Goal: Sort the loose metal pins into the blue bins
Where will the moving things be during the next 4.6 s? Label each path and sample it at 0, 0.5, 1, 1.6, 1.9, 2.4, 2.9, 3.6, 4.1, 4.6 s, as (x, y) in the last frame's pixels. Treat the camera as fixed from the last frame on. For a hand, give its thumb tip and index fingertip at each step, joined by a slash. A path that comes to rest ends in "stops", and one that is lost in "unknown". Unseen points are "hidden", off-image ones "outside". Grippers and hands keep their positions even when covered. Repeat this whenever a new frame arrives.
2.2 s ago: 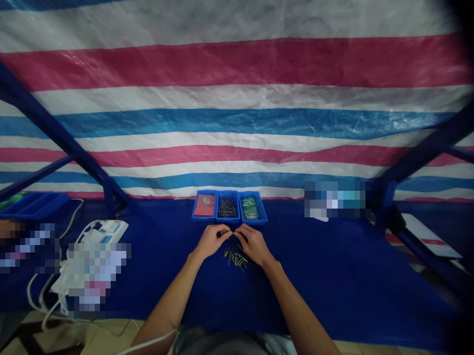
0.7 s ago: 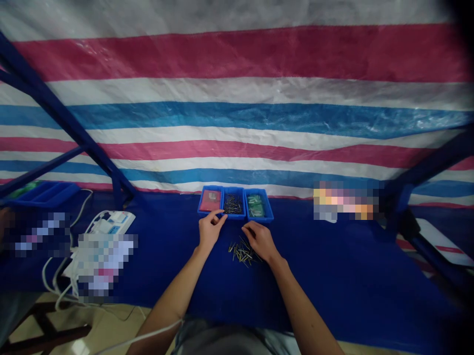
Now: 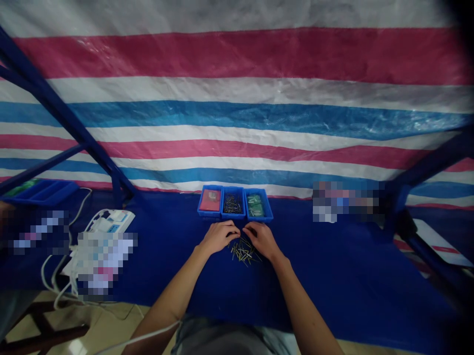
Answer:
thin metal pin: hidden hidden (244, 236) (240, 229) stops

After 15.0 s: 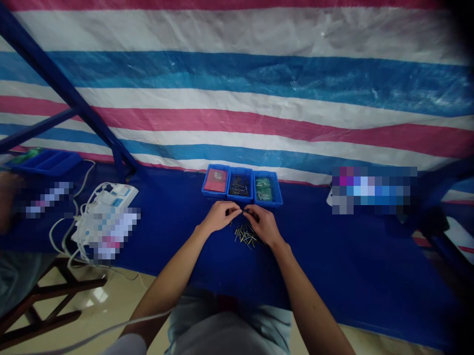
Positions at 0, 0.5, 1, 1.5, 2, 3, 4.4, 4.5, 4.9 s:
thin metal pin: (243, 211) (244, 210) (227, 193) hidden hidden hidden hidden hidden hidden
left hand: (241, 211)/(240, 214) (242, 210)/(241, 212) (226, 194)/(226, 192) (238, 210)/(242, 210) (234, 219)/(236, 219) (236, 214)/(234, 211) (239, 211)/(242, 210) (240, 210)/(242, 207) (241, 212)/(240, 214)

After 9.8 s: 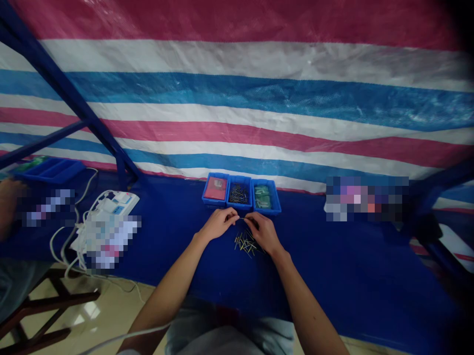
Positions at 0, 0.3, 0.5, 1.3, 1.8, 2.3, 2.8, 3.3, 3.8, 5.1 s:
thin metal pin: (241, 218) (242, 220) (241, 220) (241, 220) (242, 220) (243, 220) (243, 220) (242, 219) (242, 219) (226, 201)
left hand: (239, 217)/(239, 219) (240, 220)/(240, 222) (240, 221)/(240, 223) (240, 220)/(240, 222) (240, 219)/(240, 222) (240, 219)/(240, 222) (240, 219)/(240, 222) (239, 219)/(239, 222) (239, 219)/(240, 222) (225, 203)/(225, 202)
right hand: (246, 219)/(244, 220) (245, 220)/(242, 221) (245, 221)/(241, 221) (246, 220)/(243, 221) (246, 220)/(243, 222) (247, 219)/(245, 223) (248, 218)/(251, 229) (245, 221)/(245, 221) (247, 219)/(245, 221) (247, 218)/(250, 227)

